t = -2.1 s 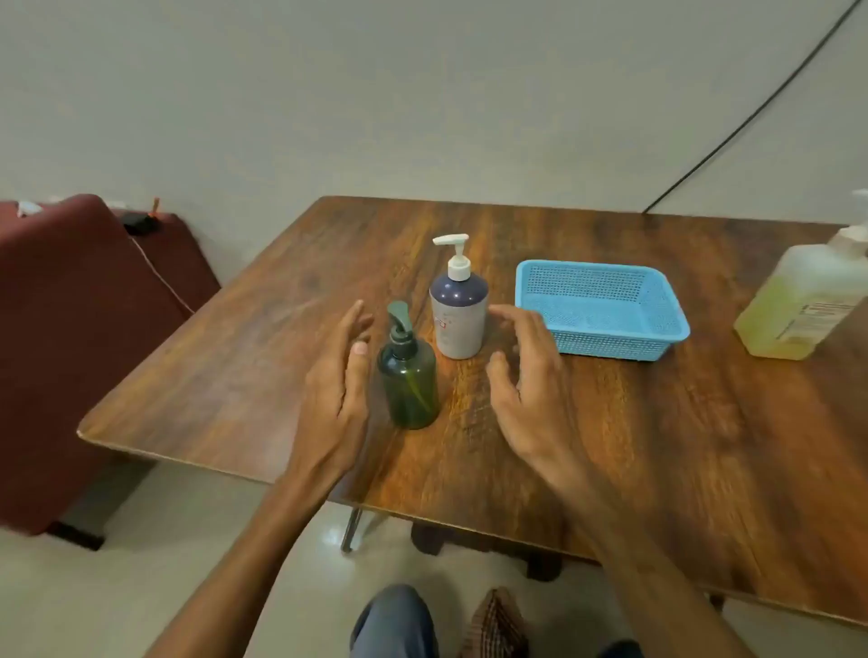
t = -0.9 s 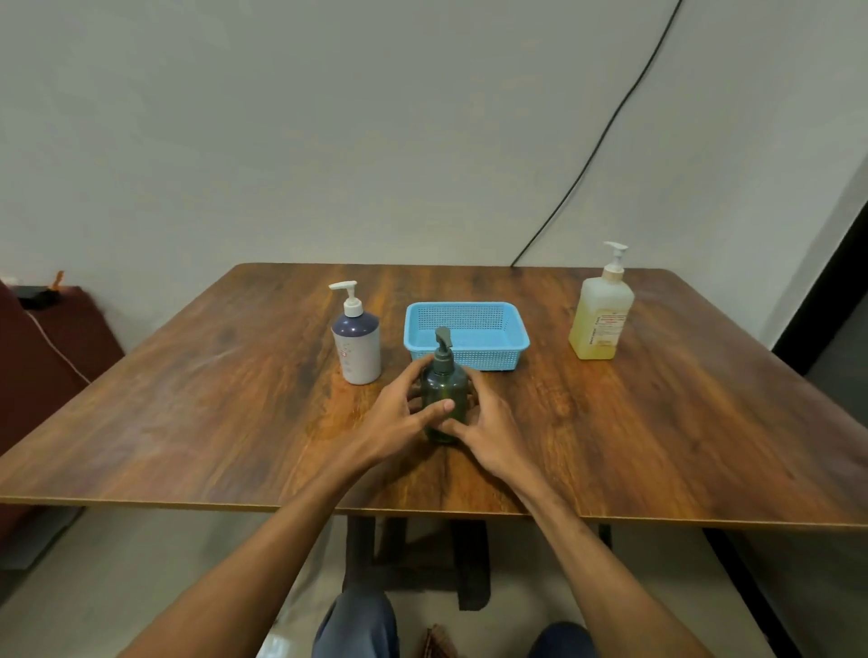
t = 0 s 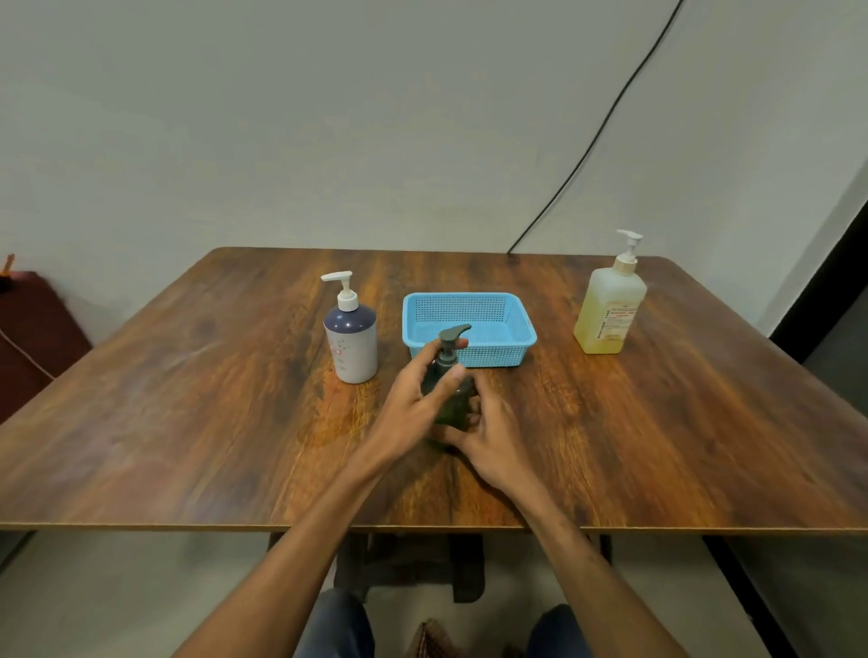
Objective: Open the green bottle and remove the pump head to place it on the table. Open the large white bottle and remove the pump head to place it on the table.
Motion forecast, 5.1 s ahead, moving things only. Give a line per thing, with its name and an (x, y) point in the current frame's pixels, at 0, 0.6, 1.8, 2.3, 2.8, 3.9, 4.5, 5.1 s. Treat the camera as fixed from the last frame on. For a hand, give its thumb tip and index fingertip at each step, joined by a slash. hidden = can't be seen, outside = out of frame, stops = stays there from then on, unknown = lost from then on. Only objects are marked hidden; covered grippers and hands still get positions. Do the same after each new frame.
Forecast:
green pump head with yellow tube: (448, 351) (445, 354) (327, 277) (279, 428) (298, 439) (315, 441) stops
large white translucent bottle: (609, 309) (609, 309) (609, 309) (609, 309) (609, 309) (609, 309) (610, 306) (602, 353)
white pump head with tube: (627, 254) (627, 254) (627, 254) (627, 254) (627, 254) (627, 254) (627, 254) (620, 293)
left hand: (460, 369)/(460, 341) (456, 367)/(451, 339) (354, 289)/(325, 272) (306, 425)/(281, 409) (323, 444)/(307, 423) (541, 336)/(521, 306) (585, 309)/(562, 286) (580, 343)/(561, 314)
right hand: (431, 426)/(452, 363) (425, 428)/(450, 363) (422, 428)/(456, 365) (422, 427)/(456, 365) (420, 426)/(457, 365) (543, 345)/(563, 320) (580, 314)/(635, 288) (576, 351)/(627, 328)

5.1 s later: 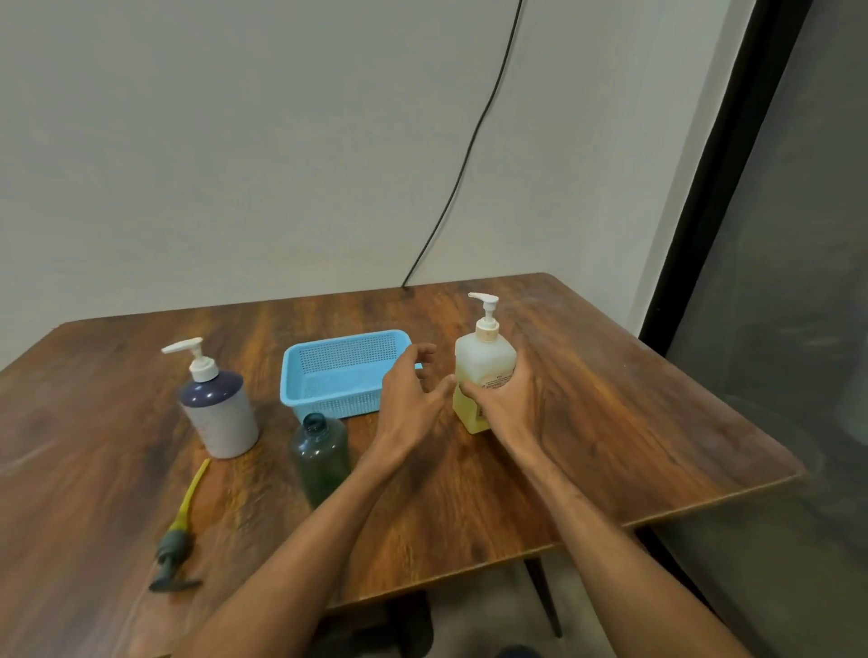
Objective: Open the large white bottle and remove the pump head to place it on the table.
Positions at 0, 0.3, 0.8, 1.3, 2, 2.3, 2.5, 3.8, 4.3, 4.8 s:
large white translucent bottle: (484, 379) (468, 434) (454, 459) (449, 463) (448, 463) (449, 462) stops
white pump head with tube: (487, 320) (472, 366) (455, 386) (451, 392) (449, 386) (452, 386) (449, 384) (454, 382) (459, 357) (489, 286)
left hand: (457, 375)/(436, 348) (435, 428)/(409, 396) (468, 450)/(424, 391) (473, 456)/(442, 397) (473, 456)/(439, 391) (471, 454)/(439, 388) (470, 455)/(437, 392) (472, 454)/(436, 390) stops
right hand: (457, 383)/(501, 351) (437, 440)/(489, 396) (423, 473)/(473, 407) (435, 412)/(457, 386) (437, 411)/(449, 384) (426, 411)/(453, 386) (442, 412)/(448, 377) (451, 403)/(447, 373) (439, 373)/(449, 350) (464, 299)/(481, 269)

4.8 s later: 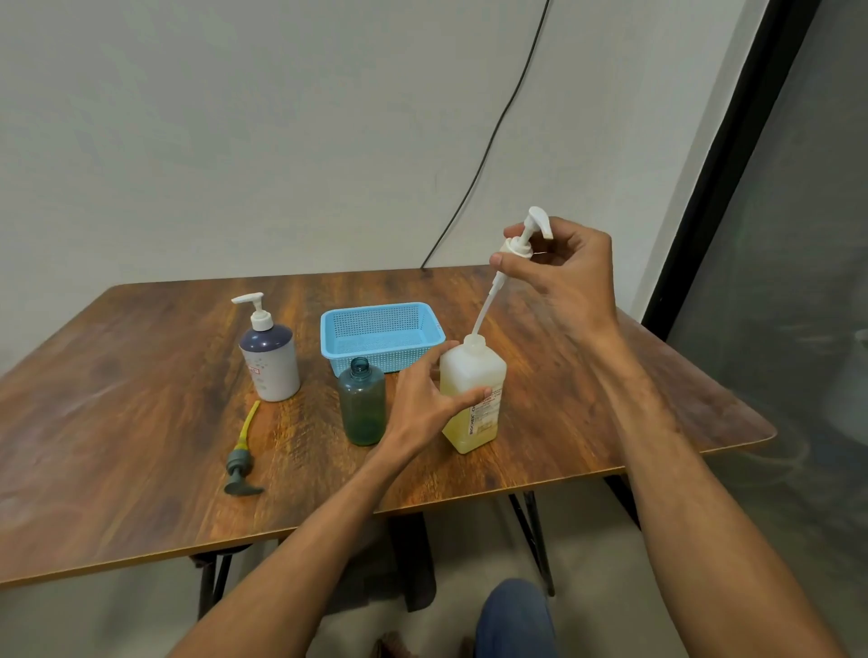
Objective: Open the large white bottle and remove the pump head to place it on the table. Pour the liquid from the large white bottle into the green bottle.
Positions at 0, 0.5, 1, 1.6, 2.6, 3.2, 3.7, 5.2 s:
large white translucent bottle: (472, 396) (470, 394) (471, 396) (471, 395) (459, 393) (424, 364) (418, 359) (423, 351)
white pump head with tube: (517, 247) (559, 215) (531, 334) (513, 403) (513, 416) (513, 416) (513, 416) hidden
left hand: (488, 390)/(456, 342) (488, 385)/(453, 340) (488, 388)/(455, 339) (487, 389)/(451, 339) (371, 397)/(332, 374) (385, 408)/(345, 361) (380, 414)/(345, 363) (377, 416)/(342, 364)
right hand: (495, 258)/(509, 235) (535, 223)/(553, 206) (512, 341)/(527, 324) (496, 400)/(504, 397) (432, 409)/(469, 366) (415, 394)/(427, 336) (425, 388)/(420, 336) (433, 384)/(417, 330)

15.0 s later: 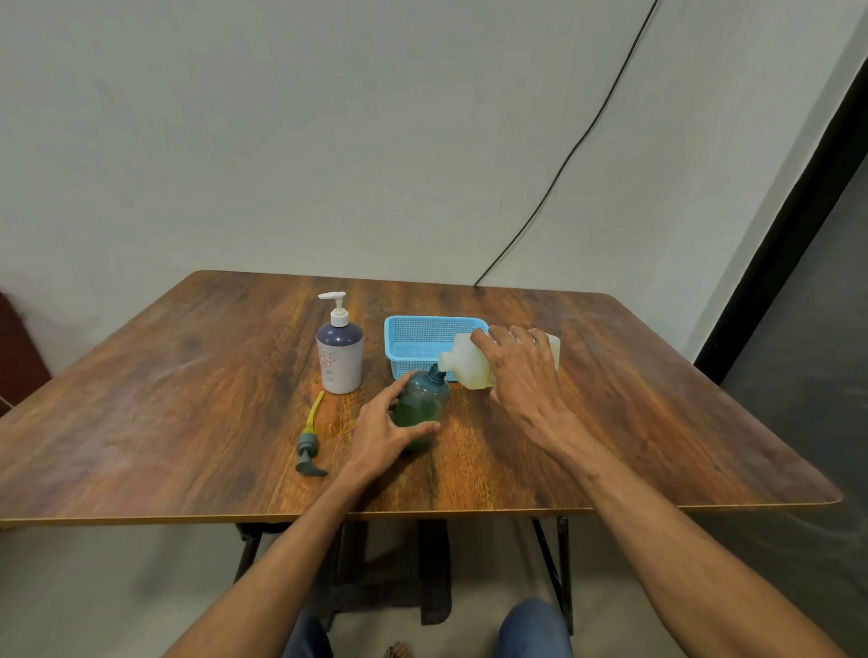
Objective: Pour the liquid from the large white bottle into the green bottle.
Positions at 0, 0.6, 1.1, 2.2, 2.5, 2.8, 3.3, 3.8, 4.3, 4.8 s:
large white translucent bottle: (488, 358) (488, 359) (488, 358) (488, 358) (488, 358) (488, 358) (486, 358) (480, 367) (483, 393) (491, 399)
right hand: (497, 390)/(480, 343) (496, 390)/(478, 342) (497, 390)/(479, 341) (494, 386)/(477, 338) (494, 385)/(476, 338) (493, 384)/(476, 337) (493, 384)/(475, 337) (486, 390)/(476, 343) (461, 407)/(492, 365) (468, 410)/(508, 373)

